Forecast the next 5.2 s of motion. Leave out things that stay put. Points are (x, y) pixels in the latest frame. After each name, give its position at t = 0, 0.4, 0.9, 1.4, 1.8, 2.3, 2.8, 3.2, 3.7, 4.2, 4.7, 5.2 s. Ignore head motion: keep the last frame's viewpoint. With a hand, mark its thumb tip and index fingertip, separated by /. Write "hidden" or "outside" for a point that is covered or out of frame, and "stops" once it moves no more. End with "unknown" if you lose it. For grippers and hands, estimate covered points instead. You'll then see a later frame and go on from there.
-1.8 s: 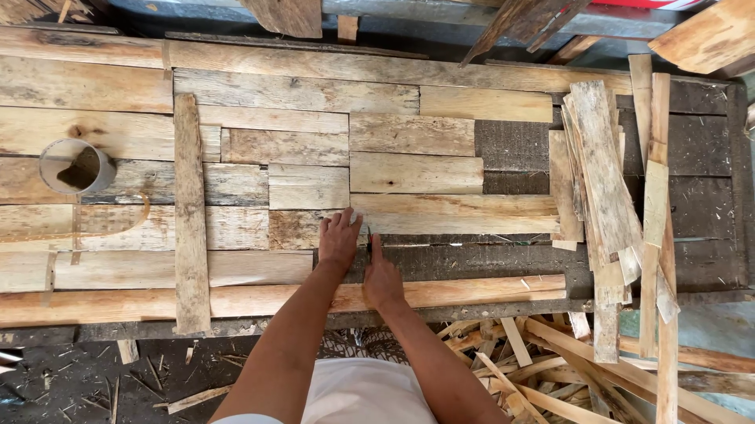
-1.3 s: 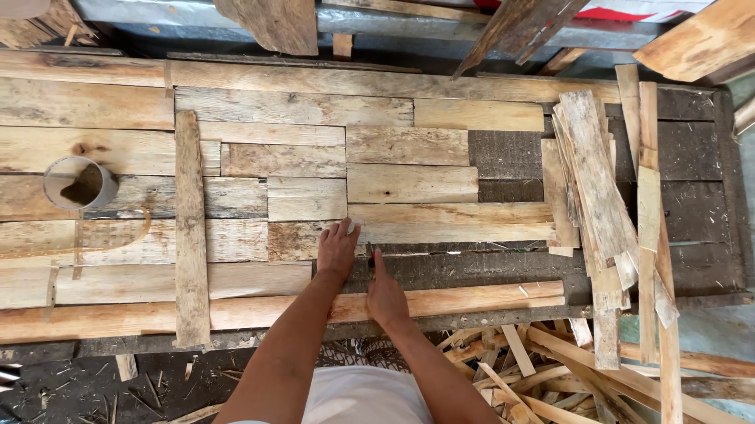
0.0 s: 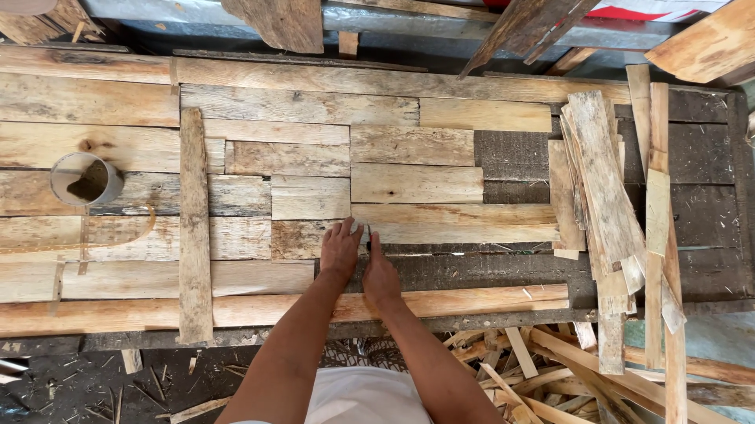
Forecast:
red utility knife: (369, 240) (372, 256) (374, 237) (371, 235) (372, 234) (372, 234) (371, 235) (371, 235) (370, 234) (370, 251) (373, 241) (371, 236)
right hand: (369, 263)/(379, 233) (370, 282)/(381, 249) (375, 260)/(384, 230) (371, 258)/(380, 228) (372, 257)/(381, 227) (371, 257)/(381, 226) (371, 257)/(382, 227) (371, 256)/(381, 227) (370, 257)/(380, 227) (368, 277)/(380, 245) (372, 265)/(382, 235) (370, 257)/(379, 227)

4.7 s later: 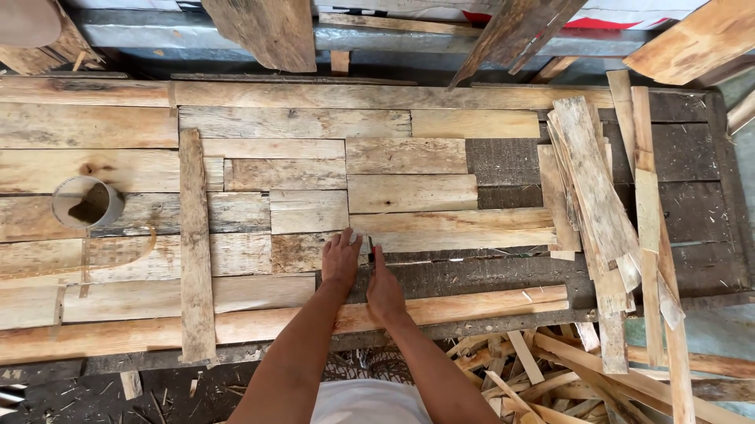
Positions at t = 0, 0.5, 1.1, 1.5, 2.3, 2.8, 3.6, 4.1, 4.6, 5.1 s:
red utility knife: (372, 251) (369, 246) (367, 256) (375, 263) (368, 247) (368, 247) (387, 252) (388, 226) stops
left hand: (352, 254)/(359, 235) (350, 259)/(358, 235) (350, 257)/(358, 235) (347, 258)/(357, 236) (350, 260)/(358, 235) (351, 259)/(358, 235) (351, 256)/(359, 235) (358, 250)/(355, 230) (364, 234)/(346, 232) (359, 234)/(349, 235)
right hand: (372, 275)/(380, 244) (370, 267)/(377, 237) (368, 280)/(376, 248) (374, 288)/(384, 259) (369, 269)/(376, 237) (368, 267)/(376, 237) (387, 266)/(388, 254) (390, 238)/(391, 231) stops

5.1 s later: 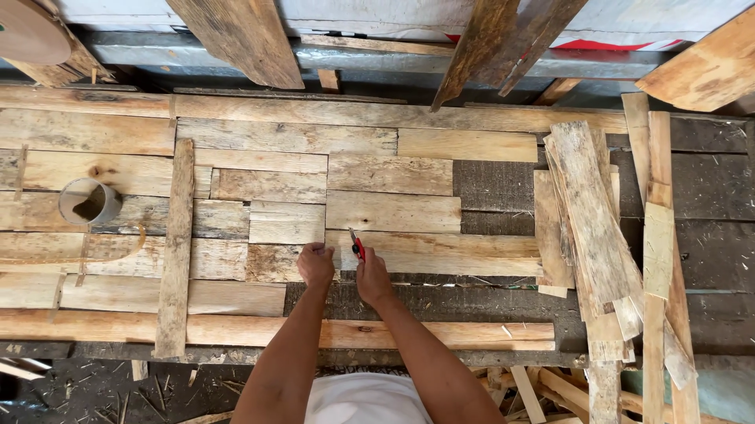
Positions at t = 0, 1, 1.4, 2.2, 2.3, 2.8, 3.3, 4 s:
red utility knife: (357, 247) (355, 250) (351, 251) (351, 251) (353, 250) (358, 262) (356, 263) (378, 257)
left hand: (332, 248)/(323, 247) (336, 246)/(325, 249) (336, 244)/(328, 244) (318, 266)/(321, 248) (318, 270)/(319, 247) (321, 273)/(318, 245) (329, 268)/(330, 242) (332, 274)/(332, 245)
right hand: (359, 261)/(360, 253) (356, 262)/(356, 255) (352, 262)/(350, 255) (351, 262)/(351, 254) (352, 262)/(353, 253) (360, 276)/(362, 262) (358, 277)/(360, 263) (377, 268)/(383, 254)

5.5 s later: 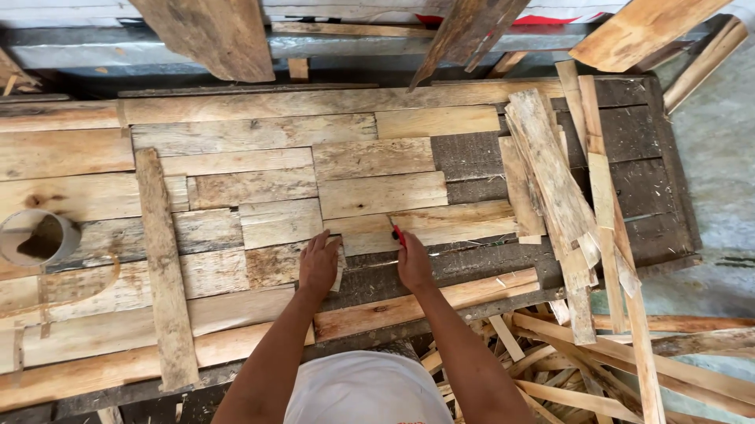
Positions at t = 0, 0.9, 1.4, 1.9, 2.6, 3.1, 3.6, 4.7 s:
red utility knife: (398, 233) (374, 258) (357, 263) (345, 258) (289, 277) (310, 290) (374, 327) (388, 269)
long narrow speckled wood strip: (164, 267) (164, 267) (164, 267) (164, 267) (164, 267) (184, 261) (329, 277) (384, 284)
small pale wood offcut: (339, 277) (331, 276) (338, 274) (326, 274) (278, 298) (300, 315) hidden hidden
left hand: (335, 252)/(338, 238) (329, 287)/(328, 264) (331, 267)/(329, 266) (322, 275)/(319, 268) (210, 300)/(184, 298) (161, 309)/(161, 307) (291, 315)/(291, 308) (281, 324)/(267, 309)
right hand: (400, 245)/(400, 233) (365, 269)/(370, 266) (347, 276)/(348, 274) (337, 272)/(337, 273) (284, 296)/(284, 289) (306, 309)/(307, 306) (369, 341)/(365, 333) (378, 278)/(391, 280)

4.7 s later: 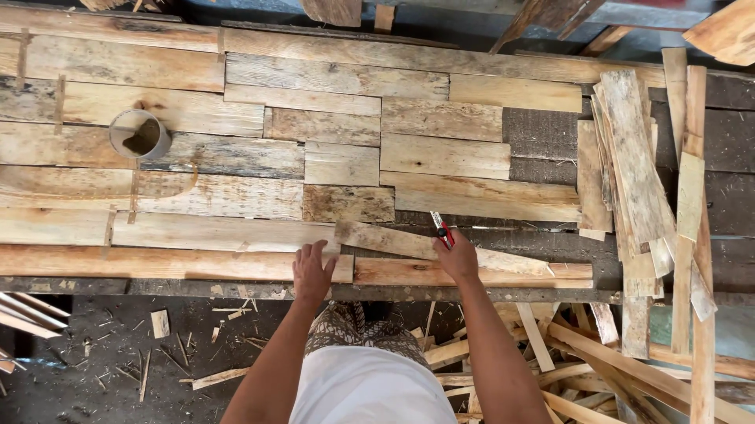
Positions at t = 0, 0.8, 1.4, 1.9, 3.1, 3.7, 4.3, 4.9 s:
red utility knife: (444, 232) (448, 227) (485, 216) (486, 211) (443, 202) (422, 204) stops
long narrow speckled wood strip: (434, 249) (434, 243) (467, 240) (460, 239) stops
left hand: (334, 259)/(324, 242) (353, 244)/(340, 223) (419, 229)/(415, 212) (437, 213)/(434, 192) (428, 206)/(414, 197) (425, 205)/(416, 196) stops
right hand: (433, 239)/(444, 244) (438, 233)/(451, 236) (486, 222)/(487, 219) (489, 218)/(492, 200) (451, 205)/(451, 207) (429, 209)/(426, 201) (427, 207)/(421, 197) (429, 209)/(432, 204)

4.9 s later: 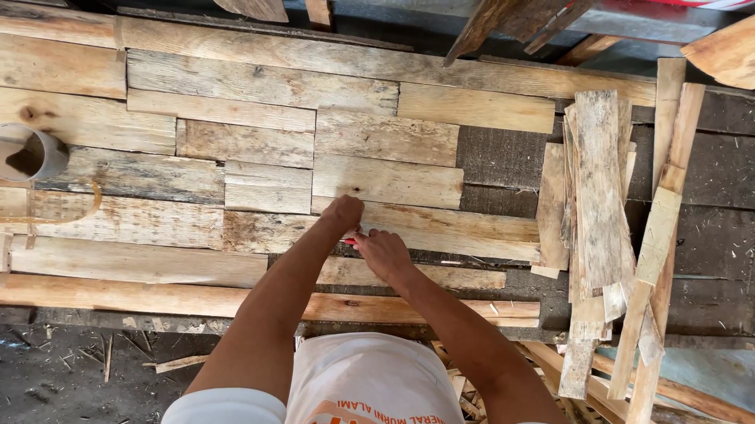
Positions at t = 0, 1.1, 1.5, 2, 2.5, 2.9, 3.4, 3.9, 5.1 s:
red utility knife: (350, 241) (389, 246) (391, 249) (388, 247) (391, 246) (395, 247) (417, 248) (441, 253) (470, 255)
left hand: (358, 231)/(353, 222) (357, 233)/(351, 225) (358, 232)/(354, 221) (375, 236)/(354, 215) (376, 234)/(354, 215) (376, 233)/(353, 213) (376, 233)/(355, 214) (378, 235)/(357, 214) (421, 245)/(393, 213)
right hand: (356, 250)/(362, 240) (396, 254)/(395, 242) (397, 256)/(397, 242) (396, 252)/(395, 242) (397, 254)/(399, 247) (402, 253)/(402, 245) (424, 255)/(423, 245) (449, 259)/(446, 247) (476, 262)/(473, 253)

